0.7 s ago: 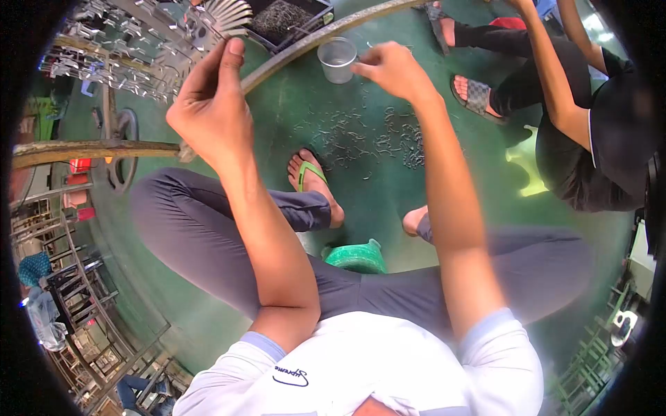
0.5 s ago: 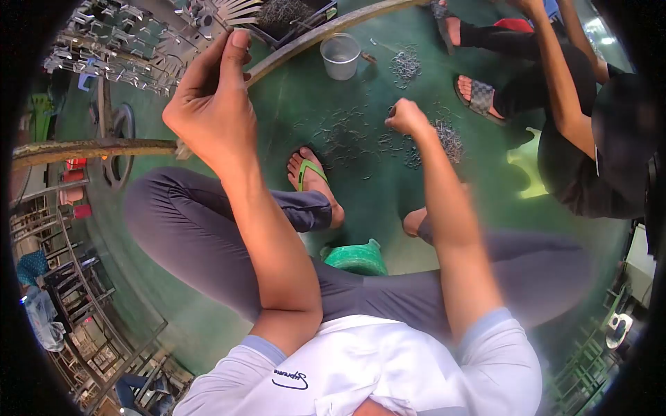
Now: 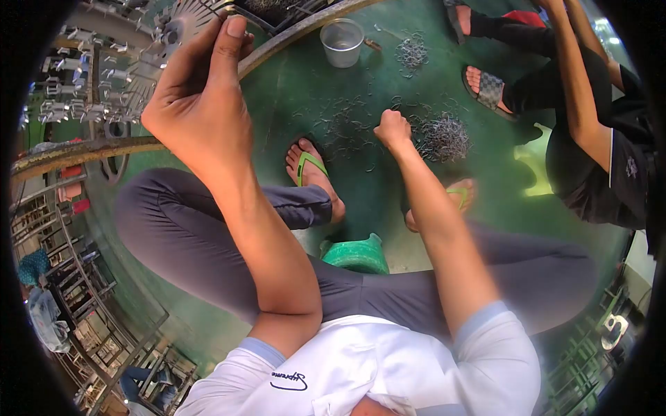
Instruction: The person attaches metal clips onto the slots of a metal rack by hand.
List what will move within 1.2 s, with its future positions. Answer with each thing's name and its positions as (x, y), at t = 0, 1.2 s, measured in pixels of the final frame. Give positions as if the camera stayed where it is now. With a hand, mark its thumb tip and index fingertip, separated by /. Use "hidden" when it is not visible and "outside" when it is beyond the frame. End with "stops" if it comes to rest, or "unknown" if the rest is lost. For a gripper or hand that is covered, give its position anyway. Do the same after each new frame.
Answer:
right hand: (383, 127)/(386, 124) (284, 31)/(285, 19)

